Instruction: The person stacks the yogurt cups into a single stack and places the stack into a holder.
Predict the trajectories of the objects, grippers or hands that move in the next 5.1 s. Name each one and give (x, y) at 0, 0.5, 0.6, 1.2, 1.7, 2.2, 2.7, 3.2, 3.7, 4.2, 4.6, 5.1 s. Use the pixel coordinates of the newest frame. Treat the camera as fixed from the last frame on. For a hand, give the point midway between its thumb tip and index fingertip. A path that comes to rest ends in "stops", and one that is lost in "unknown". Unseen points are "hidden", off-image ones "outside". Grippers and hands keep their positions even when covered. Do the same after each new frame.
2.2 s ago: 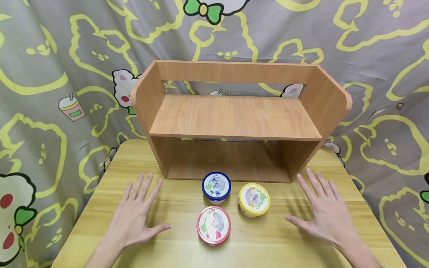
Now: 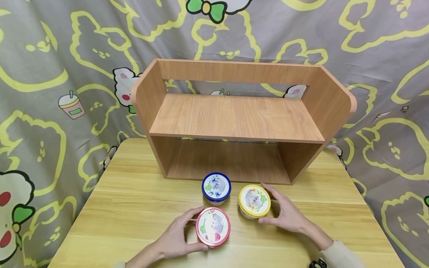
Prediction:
yogurt cup with yellow lid: (254, 203) (254, 203) (254, 203) (254, 202) (255, 203) (255, 202) (254, 202) (251, 204) (244, 207) (237, 209) (232, 212) (226, 218)
right hand: (262, 203) (260, 203) (259, 203) (259, 204) (259, 204) (260, 204) (261, 203) (258, 206) (250, 209) (243, 212) (238, 215) (231, 220)

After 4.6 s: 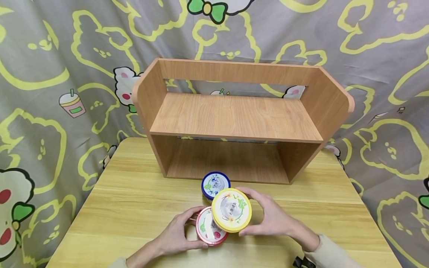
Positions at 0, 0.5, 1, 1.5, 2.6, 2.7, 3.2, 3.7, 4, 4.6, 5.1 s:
yogurt cup with red lid: (210, 228) (206, 230) (204, 234) (210, 241) stops
yogurt cup with yellow lid: (231, 211) (225, 216) (221, 218) (217, 219) stops
right hand: (237, 213) (230, 218) (226, 220) (222, 220) (221, 218) (222, 218) (233, 212) (241, 199) (241, 192) (235, 188) (231, 186)

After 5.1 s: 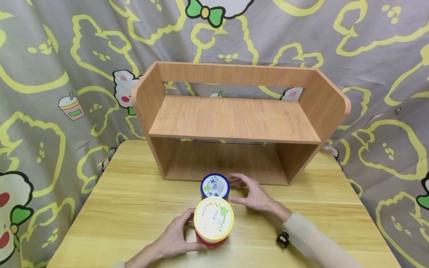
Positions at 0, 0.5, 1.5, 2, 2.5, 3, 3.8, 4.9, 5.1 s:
yogurt cup with blue lid: (215, 187) (215, 187) (214, 187) (219, 187) (224, 187) (228, 189) (235, 191) (247, 186) (250, 185)
right hand: (230, 188) (224, 189) (218, 188) (224, 188) (228, 189) (233, 190) (239, 191) (254, 187) (257, 186)

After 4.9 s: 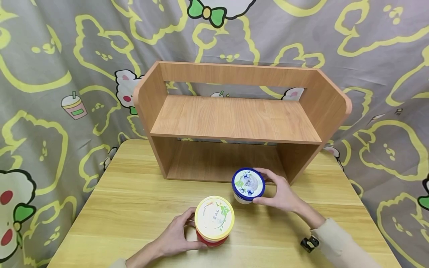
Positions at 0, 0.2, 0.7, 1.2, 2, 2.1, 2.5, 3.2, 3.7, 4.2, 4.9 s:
yogurt cup with blue lid: (248, 185) (251, 185) (257, 181) (249, 187) (228, 200) (225, 202) (219, 205) stops
right hand: (254, 186) (258, 186) (265, 181) (257, 188) (236, 199) (233, 201) (226, 203) (227, 201) (235, 207) (236, 218) (226, 230)

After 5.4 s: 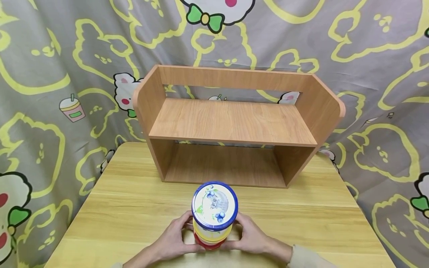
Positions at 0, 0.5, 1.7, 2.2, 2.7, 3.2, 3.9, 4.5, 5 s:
yogurt cup with yellow lid: (211, 234) (211, 234) (211, 234) (211, 234) (211, 234) (211, 234) (211, 235) (211, 234) (216, 227)
left hand: (205, 232) (205, 231) (183, 214) (161, 188) (149, 171) (152, 163) (157, 160) (156, 161) unknown

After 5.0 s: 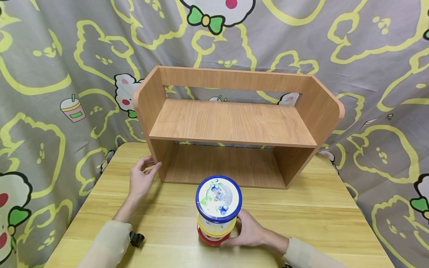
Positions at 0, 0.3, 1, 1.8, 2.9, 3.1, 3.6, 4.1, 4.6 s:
yogurt cup with red lid: (213, 240) (216, 238) (221, 224) (225, 202) (232, 165) (234, 158) (236, 140) (238, 131) (239, 125)
yogurt cup with yellow lid: (216, 227) (218, 223) (223, 208) (230, 182) (240, 142) (241, 134) (245, 113) (245, 102) (246, 96)
yogurt cup with blue lid: (219, 200) (221, 197) (227, 181) (235, 153) (253, 99) (254, 88) (258, 62) (257, 55) (255, 53)
right hand: (219, 227) (221, 224) (227, 212) (232, 195) (242, 156) (243, 148) (246, 128) (246, 117) (246, 110)

